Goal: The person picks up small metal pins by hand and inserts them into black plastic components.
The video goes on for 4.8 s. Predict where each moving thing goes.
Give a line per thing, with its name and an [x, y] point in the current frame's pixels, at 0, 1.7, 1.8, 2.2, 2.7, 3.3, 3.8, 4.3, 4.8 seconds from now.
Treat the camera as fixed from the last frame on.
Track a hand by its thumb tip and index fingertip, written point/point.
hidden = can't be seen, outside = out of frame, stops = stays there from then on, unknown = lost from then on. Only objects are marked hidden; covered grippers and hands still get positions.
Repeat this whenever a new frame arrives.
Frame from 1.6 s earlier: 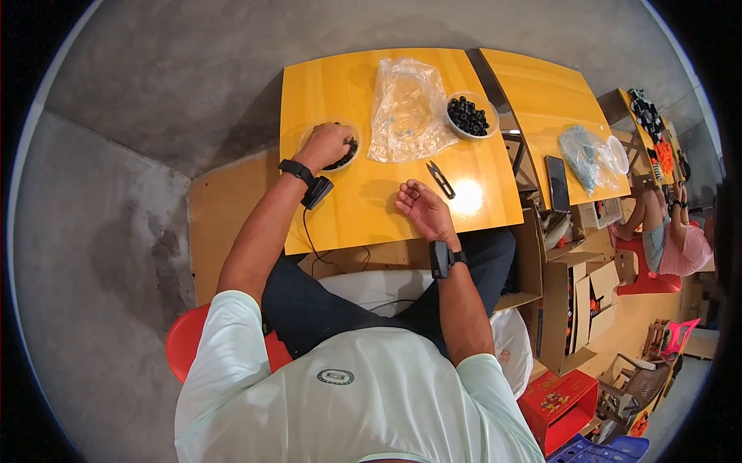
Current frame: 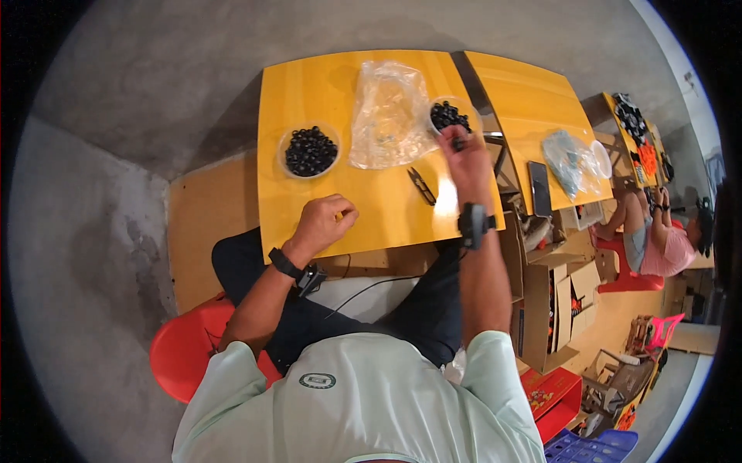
handful of black plastic components: hidden [347, 156] [348, 156] [346, 156] [351, 164] [364, 175] [437, 146] hidden hidden
left hand: [354, 214]/[351, 212] [347, 161]/[346, 150] [347, 161]/[346, 151] [344, 161]/[345, 152] [345, 163]/[350, 155] [315, 162]/[316, 158] [325, 214]/[325, 212] [319, 206]/[320, 205] [292, 154]/[295, 145]
right hand: [474, 131]/[457, 129] [355, 170]/[351, 159] [356, 169]/[351, 159] [368, 161]/[356, 156] [365, 164]/[353, 159] [380, 166]/[361, 160] [452, 136]/[438, 132] [495, 118]/[479, 112] [350, 172]/[342, 173]

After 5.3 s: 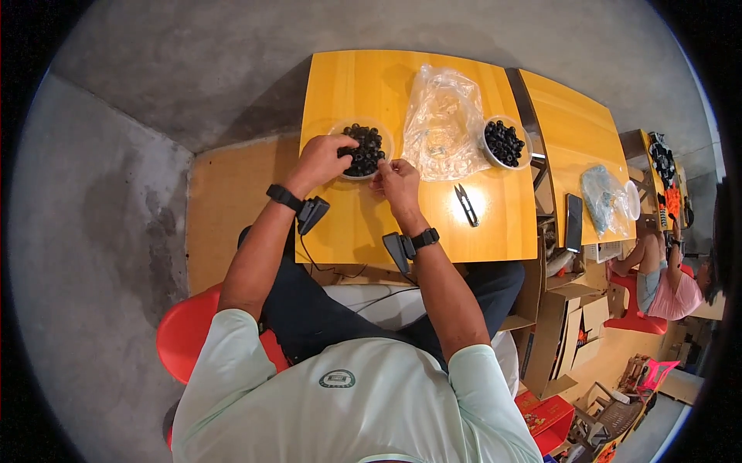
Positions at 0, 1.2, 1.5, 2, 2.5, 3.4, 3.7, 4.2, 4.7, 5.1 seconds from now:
left hand: [346, 157]/[350, 141] [349, 140]/[340, 136] [379, 153]/[373, 135] [361, 139]/[363, 137] [353, 127]/[367, 130] [342, 167]/[346, 175] [339, 148]/[338, 142] [365, 155]/[363, 148] [361, 146]/[359, 140] [363, 145]/[363, 137]
right hand: [380, 160]/[380, 169] [392, 158]/[385, 174] [386, 158]/[382, 173] [385, 156]/[379, 171] [399, 167]/[385, 172] [489, 156]/[485, 148] [525, 132]/[520, 127] [472, 166]/[462, 164] [444, 196]/[435, 195] [440, 197]/[431, 196]

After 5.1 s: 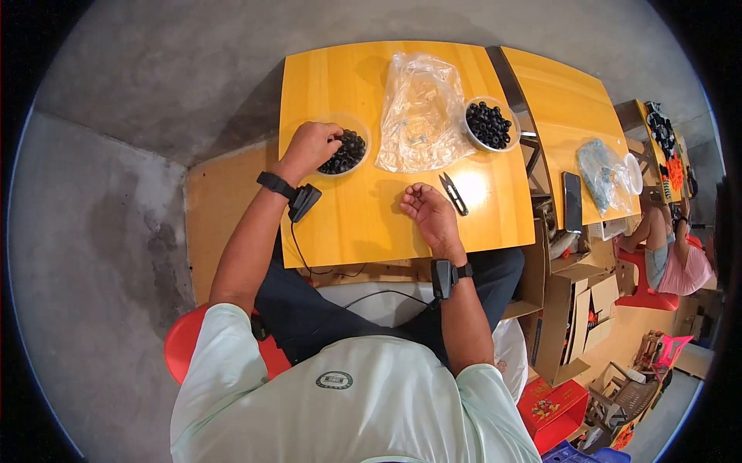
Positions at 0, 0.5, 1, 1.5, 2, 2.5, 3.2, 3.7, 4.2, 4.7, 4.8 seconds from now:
left hand: [340, 143]/[339, 135] [347, 146]/[349, 140] [384, 197]/[377, 190] [387, 196]/[381, 187] [389, 198]/[381, 188] [388, 197]/[381, 192] stops
right hand: [425, 187]/[415, 187] [425, 187]/[414, 186] [420, 185]/[411, 186] [437, 138]/[436, 135] [424, 133]/[425, 129] [435, 121]/[433, 116] [410, 141]/[413, 136] [429, 135]/[429, 131] [431, 139]/[433, 128] [422, 138]/[424, 133] [424, 138]/[426, 133]

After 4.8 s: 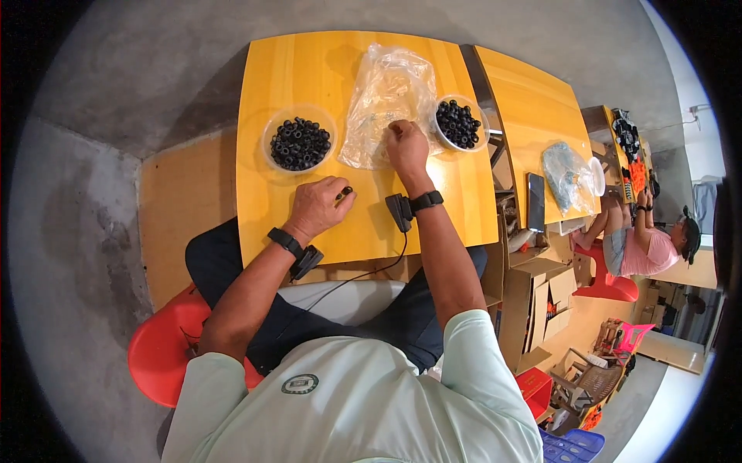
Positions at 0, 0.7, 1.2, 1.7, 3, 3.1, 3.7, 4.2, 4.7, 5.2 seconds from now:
black plastic ring component: [347, 190] [345, 191] [347, 191] [347, 190] hidden hidden [379, 246] [382, 254] [372, 253] [365, 248]
small metal pin: hidden hidden hidden [405, 144] hidden hidden hidden [338, 220] [334, 225] [365, 255]
left hand: [352, 195]/[344, 191] [351, 195]/[343, 192] [350, 196]/[345, 190] [352, 195]/[343, 192] [365, 254]/[364, 246] [364, 255]/[363, 247] [344, 222]/[343, 212] [337, 222]/[335, 219] [335, 227]/[332, 226] [362, 257]/[362, 254]
right hand: [390, 133]/[391, 128] [402, 133]/[405, 131] [396, 120]/[401, 117] [393, 143]/[395, 143] [373, 242]/[361, 242] [372, 246]/[360, 244] [382, 250]/[374, 241] [382, 258]/[377, 248] [368, 260]/[365, 250] [360, 256]/[360, 247]

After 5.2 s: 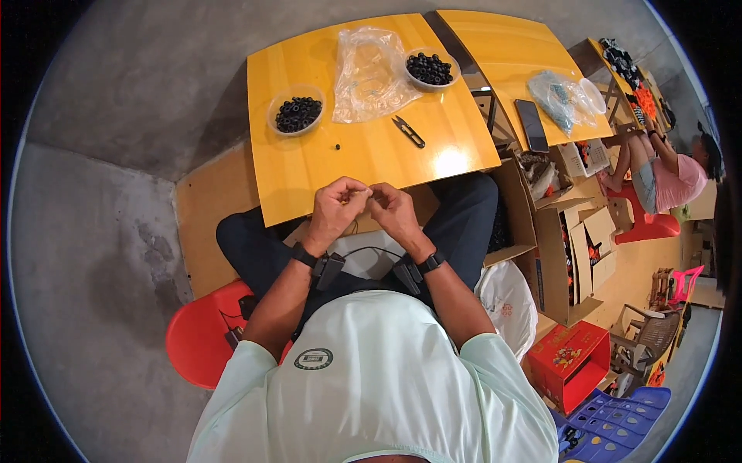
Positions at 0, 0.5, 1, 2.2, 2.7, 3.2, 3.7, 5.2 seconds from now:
black plastic ring component: [371, 193] [369, 193] [371, 193] [376, 200] [377, 200] [371, 200] [371, 205] [363, 208]
small black plastic plug: [337, 147] [337, 147] [337, 147] [337, 147] [341, 154] [361, 196] [365, 201] [361, 205]
left hand: [364, 193]/[363, 191] [356, 194]/[359, 193] [362, 195]/[362, 192] [335, 156]/[332, 150] [339, 161]/[340, 157] [356, 203]/[364, 190] [359, 205]/[369, 195] [355, 209]/[365, 198]
right hand: [368, 201]/[367, 194] [370, 198]/[368, 194] [373, 196]/[367, 192] [382, 198]/[371, 203] [384, 199]/[376, 203] [381, 199]/[368, 203] [379, 205]/[365, 205] [371, 208]/[358, 208]

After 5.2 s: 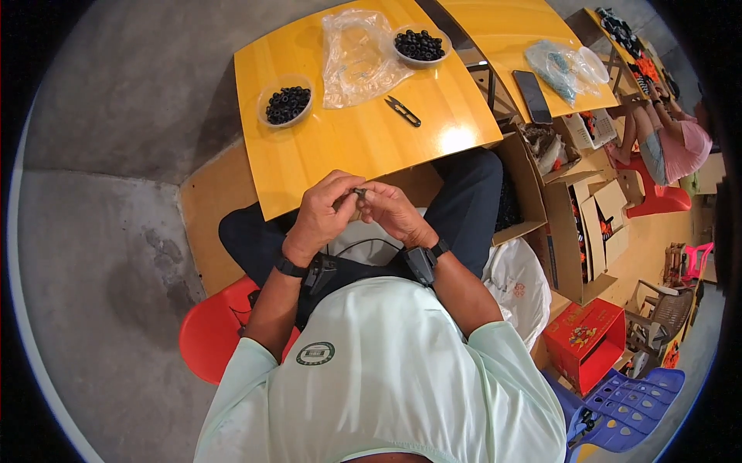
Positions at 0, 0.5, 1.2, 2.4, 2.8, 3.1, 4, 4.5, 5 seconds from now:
left hand: [352, 196]/[361, 183] [357, 203]/[369, 191] [362, 200]/[366, 188] [361, 205]/[366, 192] [360, 205]/[362, 192] [358, 204]/[361, 194] [362, 206]/[367, 196] [366, 204]/[371, 191] [366, 183]/[370, 190]

